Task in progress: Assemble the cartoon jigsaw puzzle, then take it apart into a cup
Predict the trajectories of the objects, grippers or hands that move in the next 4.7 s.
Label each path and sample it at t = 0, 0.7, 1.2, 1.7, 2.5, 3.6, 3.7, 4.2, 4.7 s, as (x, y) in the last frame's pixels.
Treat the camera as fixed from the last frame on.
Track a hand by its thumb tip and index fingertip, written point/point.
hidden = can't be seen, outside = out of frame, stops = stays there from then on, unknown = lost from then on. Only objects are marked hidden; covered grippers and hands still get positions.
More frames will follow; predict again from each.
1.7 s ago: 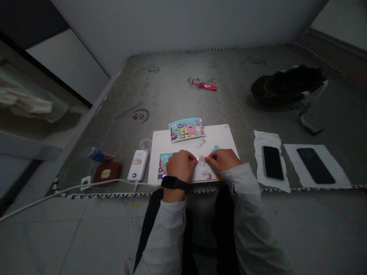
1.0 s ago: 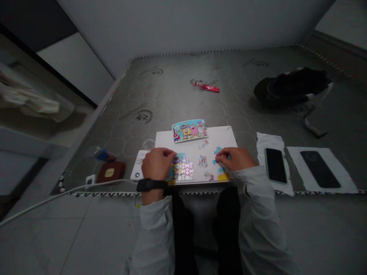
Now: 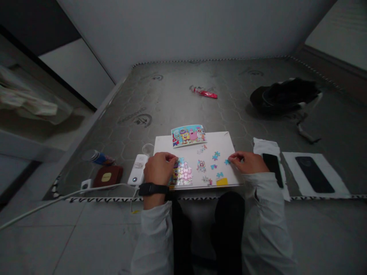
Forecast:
light blue patterned puzzle piece: (204, 147) (204, 147) (204, 147) (208, 152) (211, 157) hidden hidden hidden hidden
right hand: (231, 158)/(230, 159) (216, 159)/(216, 154) (208, 154)/(205, 146) (209, 154)/(206, 152) (210, 157)/(210, 157) (225, 171)/(224, 169) (224, 168)/(225, 167) (222, 167)/(224, 165) (212, 184)/(211, 176)

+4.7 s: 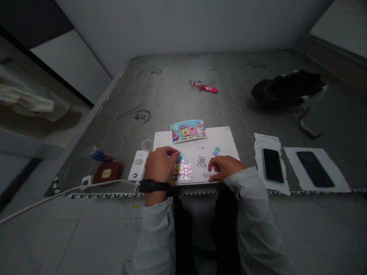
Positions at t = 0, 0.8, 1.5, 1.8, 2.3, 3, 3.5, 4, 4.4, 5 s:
pale white and lilac puzzle piece: (201, 147) (201, 147) (201, 147) (201, 147) (201, 147) (203, 151) (207, 154) (209, 154) (205, 152) hidden
left hand: (177, 153)/(177, 154) (203, 165)/(201, 162) (199, 160)/(198, 159) (198, 159)/(195, 157) (196, 155)/(193, 155) (201, 152)/(200, 151) (205, 155)/(204, 153) (207, 155)/(210, 152) (202, 155)/(205, 151) (197, 161)/(199, 156)
right hand: (212, 180)/(211, 172) (214, 177)/(212, 170) (215, 174)/(210, 172) (213, 169)/(213, 168) (226, 156)/(226, 156) (229, 154)/(229, 155) (225, 154)/(225, 155) (212, 157)/(211, 153) stops

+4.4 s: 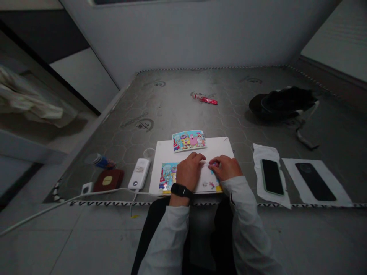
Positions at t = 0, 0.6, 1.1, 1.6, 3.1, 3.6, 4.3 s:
left hand: (202, 164)/(205, 161) (197, 170)/(199, 166) (196, 166)/(196, 163) (197, 166)/(194, 165) stops
right hand: (210, 166)/(210, 165) (211, 168)/(210, 162) (208, 168)/(208, 165) (208, 169)/(209, 168) (200, 172)/(202, 174) (200, 171)/(202, 175) (218, 165)/(223, 168)

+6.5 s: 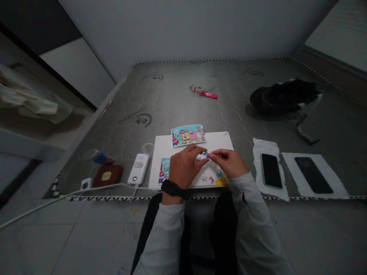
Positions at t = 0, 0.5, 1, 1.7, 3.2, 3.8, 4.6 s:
left hand: (208, 159)/(206, 151) (209, 160)/(206, 153) (209, 159)/(205, 153) (209, 159)/(205, 152) (200, 161)/(204, 154) (198, 166)/(196, 162) (199, 168)/(197, 165)

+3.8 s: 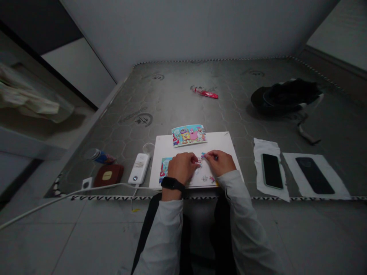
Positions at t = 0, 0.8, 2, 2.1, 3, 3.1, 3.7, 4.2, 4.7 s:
left hand: (198, 166)/(196, 162) (200, 168)/(198, 165) (200, 168)/(197, 165) (200, 168)/(197, 165) (184, 164)/(180, 164) (183, 166)/(178, 166) (181, 171)/(170, 171) (188, 172)/(178, 171) (188, 172)/(179, 171)
right hand: (205, 155)/(206, 157) (206, 156)/(206, 159) (207, 154)/(208, 158) (211, 154)/(211, 157) (210, 166)/(212, 164) (208, 168)/(210, 166) (201, 175)/(198, 159) (200, 173)/(197, 162) (199, 171)/(197, 161)

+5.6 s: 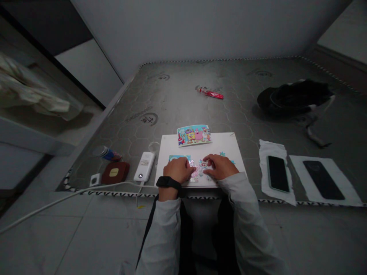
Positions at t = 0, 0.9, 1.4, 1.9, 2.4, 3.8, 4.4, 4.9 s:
right hand: (206, 172)/(203, 162) (207, 172)/(205, 162) (207, 172)/(207, 162) (206, 163)/(207, 159) (204, 165)/(206, 159) (204, 170)/(203, 162) stops

